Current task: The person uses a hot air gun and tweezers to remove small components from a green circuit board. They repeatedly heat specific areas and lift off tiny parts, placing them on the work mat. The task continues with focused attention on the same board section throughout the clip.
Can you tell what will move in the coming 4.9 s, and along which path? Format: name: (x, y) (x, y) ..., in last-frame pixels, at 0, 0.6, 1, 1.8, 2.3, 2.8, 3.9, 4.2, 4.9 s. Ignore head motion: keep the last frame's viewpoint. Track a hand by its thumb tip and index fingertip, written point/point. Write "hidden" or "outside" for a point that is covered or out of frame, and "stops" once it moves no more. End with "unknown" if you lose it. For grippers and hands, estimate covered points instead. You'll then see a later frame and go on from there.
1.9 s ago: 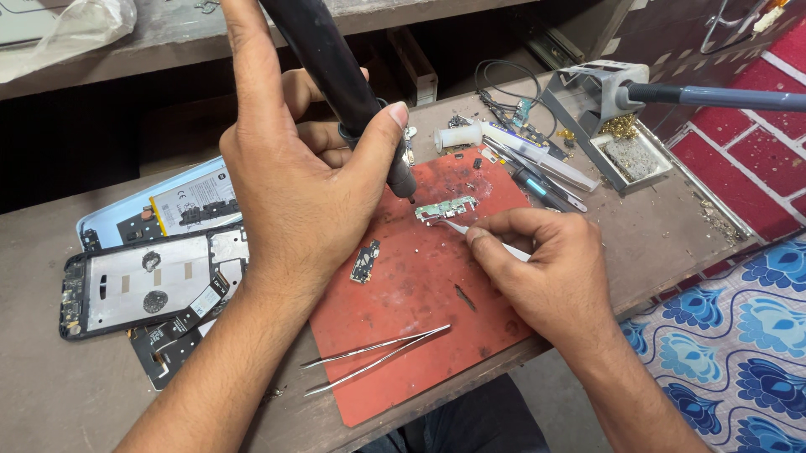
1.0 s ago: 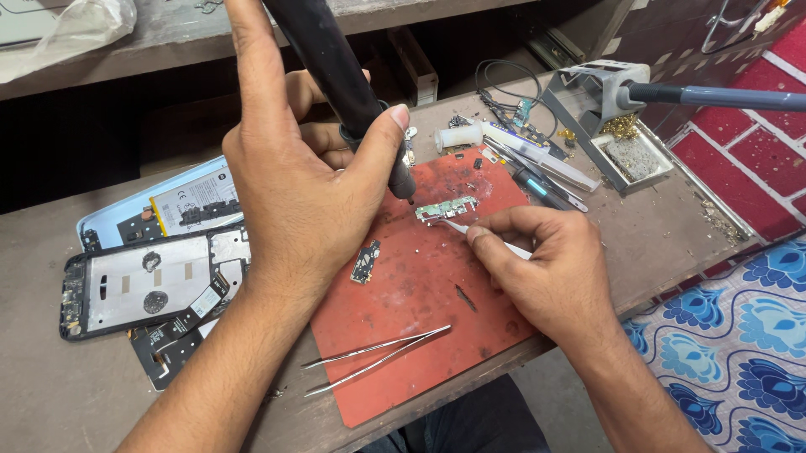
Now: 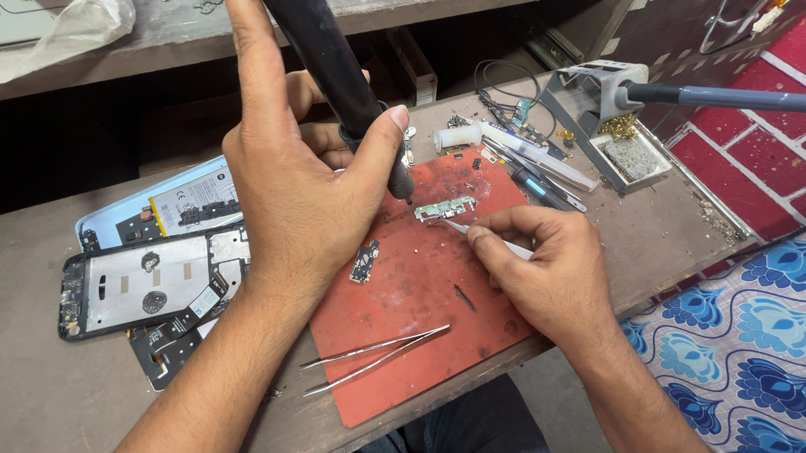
right hand: (476, 234)/(473, 233) (475, 240)/(474, 230) (478, 234)/(478, 227) (493, 239)/(493, 234) stops

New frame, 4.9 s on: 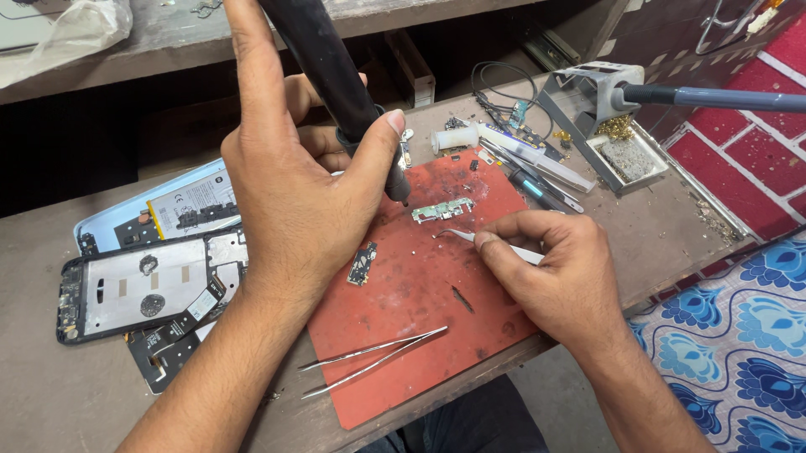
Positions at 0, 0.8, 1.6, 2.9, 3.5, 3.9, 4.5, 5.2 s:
curved-tip silver tweezers: (510, 248) (509, 248) (508, 249) (501, 244) (471, 239) (469, 240) stops
right hand: (488, 241)/(488, 235) (487, 241)/(485, 235) (485, 242)/(484, 236) (480, 236)/(481, 226) (482, 250)/(482, 235) stops

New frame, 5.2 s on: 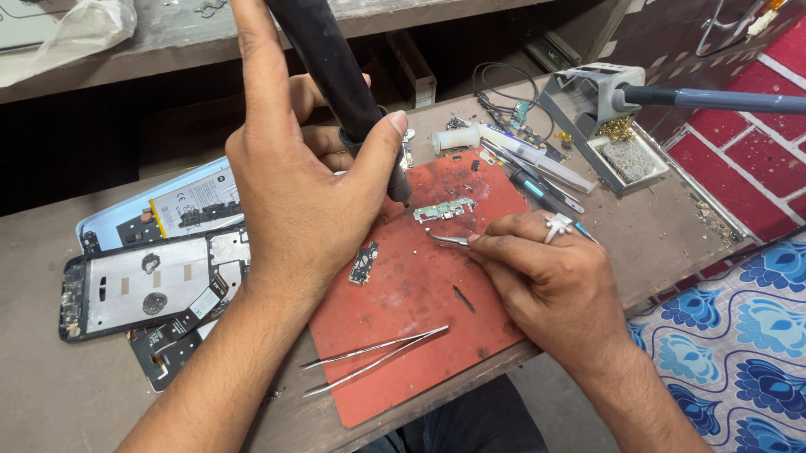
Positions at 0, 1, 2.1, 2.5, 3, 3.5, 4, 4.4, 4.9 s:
black hot air gun: (344, 86) (345, 89) (347, 90) (347, 89) (347, 89) (350, 89) (351, 90) (359, 93) (358, 94)
curved-tip silver tweezers: (465, 242) (463, 243) (468, 237) (466, 215) (461, 214) (470, 215) (498, 230) (487, 227) (486, 228)
left hand: (382, 121)/(231, 6) (385, 124)/(231, 2) (388, 126)/outside (385, 123)/outside (387, 122)/outside (390, 120)/outside (390, 122)/outside (394, 126)/outside (394, 127)/outside
right hand: (482, 256)/(478, 244) (482, 258)/(476, 248) (487, 250)/(481, 240) (503, 220)/(483, 210) (476, 218)/(478, 208) (485, 223)/(484, 212) (471, 219)/(474, 211) (462, 221)/(463, 210) (462, 220)/(466, 212)

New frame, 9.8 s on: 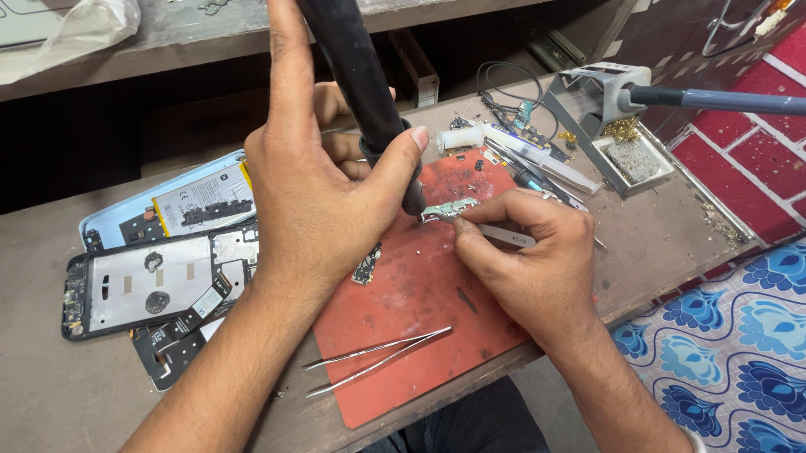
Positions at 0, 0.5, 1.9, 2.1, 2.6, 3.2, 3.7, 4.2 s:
black hot air gun: (368, 94) (370, 94) (367, 94) (365, 94) (368, 94) (369, 95) (366, 94) (351, 91)

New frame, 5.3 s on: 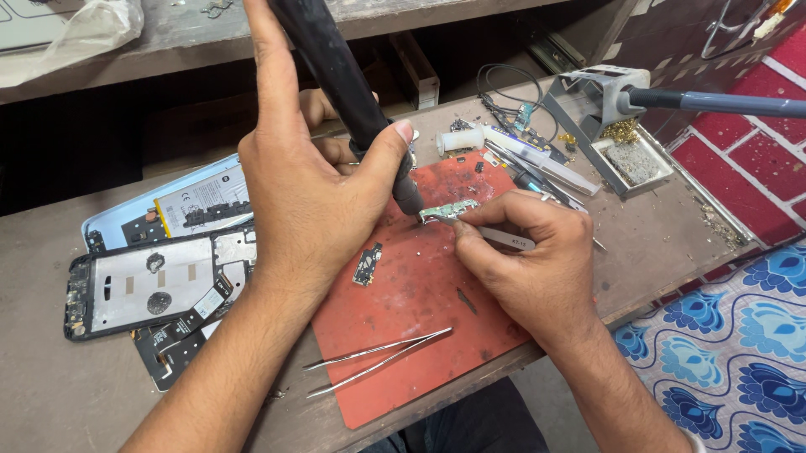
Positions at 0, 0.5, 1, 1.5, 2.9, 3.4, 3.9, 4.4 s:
black hot air gun: (349, 92) (346, 90) (349, 92) (346, 91) (346, 92) (346, 91) (340, 87) (320, 74)
left hand: (390, 130)/(240, 1) (386, 130)/(235, 0) (389, 127)/(236, 2) (387, 127)/outside (385, 129)/(233, 4) (383, 130)/(232, 5) (379, 125)/(223, 12) (363, 110)/(182, 14)

